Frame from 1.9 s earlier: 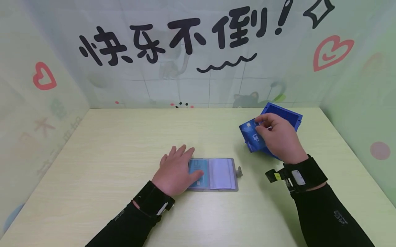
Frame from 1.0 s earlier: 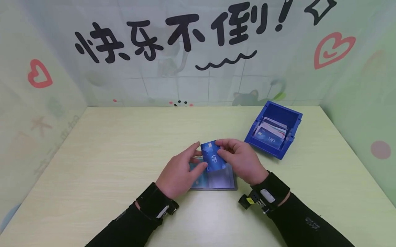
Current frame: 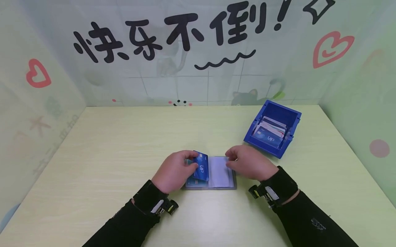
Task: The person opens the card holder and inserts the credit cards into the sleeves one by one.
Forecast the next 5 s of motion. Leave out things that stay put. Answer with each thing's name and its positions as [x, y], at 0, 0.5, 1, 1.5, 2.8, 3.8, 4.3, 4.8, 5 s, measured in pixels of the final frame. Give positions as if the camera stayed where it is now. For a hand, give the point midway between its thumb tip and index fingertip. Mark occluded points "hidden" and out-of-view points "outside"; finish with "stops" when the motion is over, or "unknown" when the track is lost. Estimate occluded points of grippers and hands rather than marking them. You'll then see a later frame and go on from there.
blue credit card: [200, 166] [202, 170] [204, 169] [209, 170] [219, 172] [220, 170] [222, 169] [218, 169] [216, 170]
left hand: [196, 159] [198, 162] [199, 163] [202, 165] [208, 166] [202, 163] [200, 167] [199, 165] [198, 163]
right hand: [222, 160] [222, 160] [223, 159] [223, 159] [222, 155] [219, 157] [219, 155] [213, 153] [211, 153]

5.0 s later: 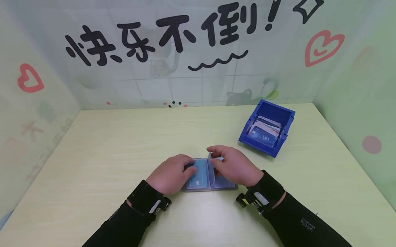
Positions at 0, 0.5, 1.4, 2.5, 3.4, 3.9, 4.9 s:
blue credit card: [263, 137] [263, 137] [263, 137] [263, 137] [263, 137] [256, 133] [256, 132]
right hand: [206, 154] [202, 157] [200, 163] [213, 149] [258, 131] [259, 132] [259, 128]

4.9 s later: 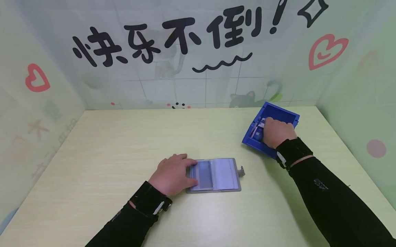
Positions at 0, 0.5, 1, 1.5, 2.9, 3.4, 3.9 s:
blue credit card: [260, 134] [263, 129] [262, 119] [235, 135] [219, 163] [217, 166] [215, 171]
right hand: [262, 130] [261, 129] [257, 118] [232, 134] [218, 153] [214, 157] [212, 160]

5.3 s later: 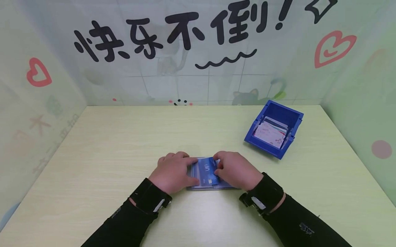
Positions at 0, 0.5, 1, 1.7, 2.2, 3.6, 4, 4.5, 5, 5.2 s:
grey card holder: [212, 174] [212, 174] [211, 174] [210, 174] [210, 173] [202, 167] [205, 166] stops
blue credit card: [209, 172] [204, 171] [203, 172] [201, 173] [200, 173] hidden hidden hidden hidden hidden
left hand: [197, 169] [196, 168] [194, 170] [194, 170] [195, 168] [195, 152] [205, 158] [202, 159] [205, 161] [205, 162]

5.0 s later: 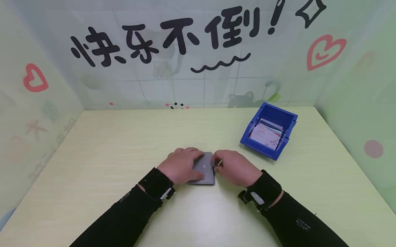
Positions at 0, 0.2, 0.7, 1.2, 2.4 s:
right hand: [211, 165] [209, 165] [202, 165] stops

